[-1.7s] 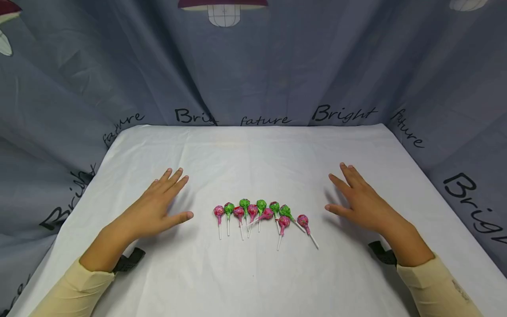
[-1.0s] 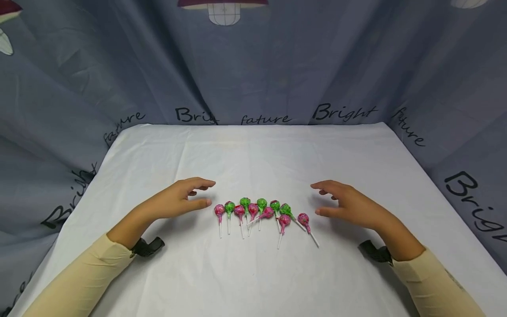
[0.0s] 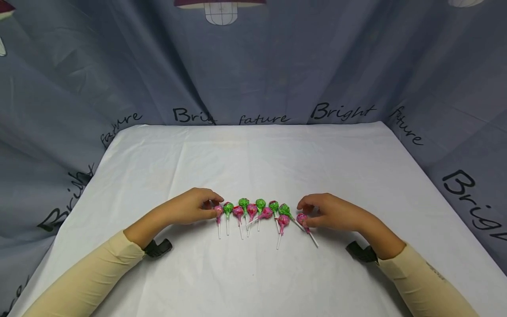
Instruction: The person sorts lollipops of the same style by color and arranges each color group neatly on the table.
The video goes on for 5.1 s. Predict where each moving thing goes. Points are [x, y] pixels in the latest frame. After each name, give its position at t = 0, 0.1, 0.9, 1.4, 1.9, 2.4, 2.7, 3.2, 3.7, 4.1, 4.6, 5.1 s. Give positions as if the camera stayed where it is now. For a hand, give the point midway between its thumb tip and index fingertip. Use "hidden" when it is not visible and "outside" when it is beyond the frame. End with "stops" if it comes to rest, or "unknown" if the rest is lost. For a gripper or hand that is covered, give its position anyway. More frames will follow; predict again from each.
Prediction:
pink lollipop: [218, 214] [218, 214] [218, 214] [218, 213] [216, 202] [230, 169] [237, 156] [242, 144] stops
left hand: [228, 209] [227, 209] [225, 211] [228, 211] [226, 199] [239, 167] [244, 152] [249, 141] [251, 138] [251, 138] [250, 138] [241, 164]

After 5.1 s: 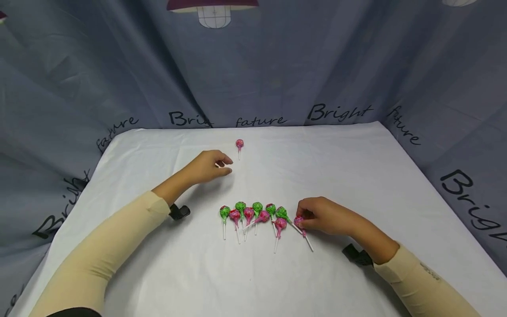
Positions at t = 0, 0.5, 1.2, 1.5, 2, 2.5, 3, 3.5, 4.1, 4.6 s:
pink lollipop: [300, 225] [299, 224] [301, 215] [294, 195] [270, 165] [252, 146] [250, 143] stops
left hand: [237, 167] [233, 206] [231, 213] stops
right hand: [305, 224] [305, 225] [306, 216] [299, 196] [276, 163] [259, 145] [256, 140] [254, 142] [261, 145] [274, 171]

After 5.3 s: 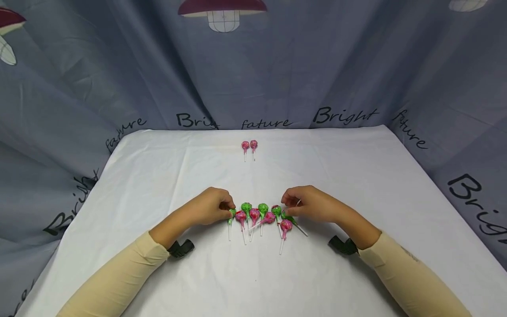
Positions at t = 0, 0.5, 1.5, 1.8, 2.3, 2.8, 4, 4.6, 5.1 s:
green lollipop: [231, 215] [235, 199] [242, 173] [243, 163] stops

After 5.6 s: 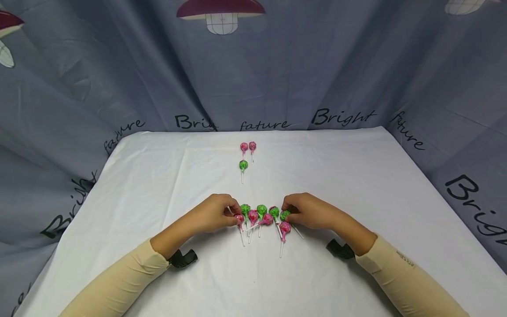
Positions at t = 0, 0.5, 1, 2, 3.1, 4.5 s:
green lollipop: [285, 217] [286, 216] [287, 207] [265, 173] [254, 167] [254, 167]
right hand: [291, 218] [291, 218] [293, 207] [271, 171] [259, 163] [272, 169]

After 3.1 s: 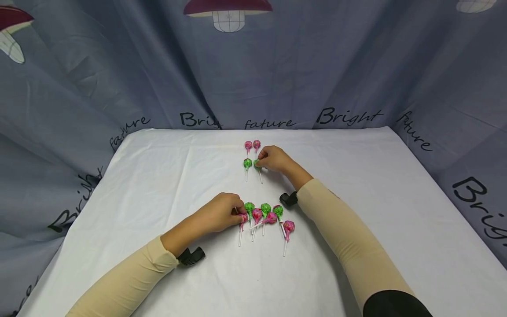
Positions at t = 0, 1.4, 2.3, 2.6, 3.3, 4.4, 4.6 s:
pink lollipop: [243, 219] [243, 219] [244, 220] [244, 220] [247, 175] [269, 144] [268, 145]
left hand: [251, 219] [251, 219] [252, 219] [252, 219] [255, 174] [278, 141] [277, 142]
right hand: [264, 162] [277, 168] [295, 229] stops

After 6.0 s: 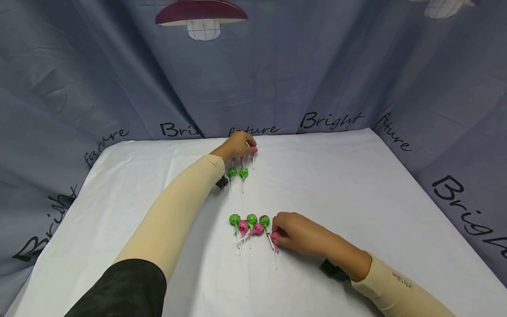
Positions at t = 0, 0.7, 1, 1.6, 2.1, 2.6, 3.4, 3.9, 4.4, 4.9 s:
pink lollipop: [276, 239] [276, 239] [276, 239] [276, 239] [275, 239] [274, 238] [274, 238] [277, 229] [271, 195] [264, 163]
left hand: [262, 148] [261, 150] [259, 149] [259, 149] [259, 149] [257, 157] [240, 219] stops
right hand: [281, 240] [282, 240] [282, 241] [282, 240] [281, 240] [281, 240] [280, 240] [284, 230] [276, 194] [271, 161]

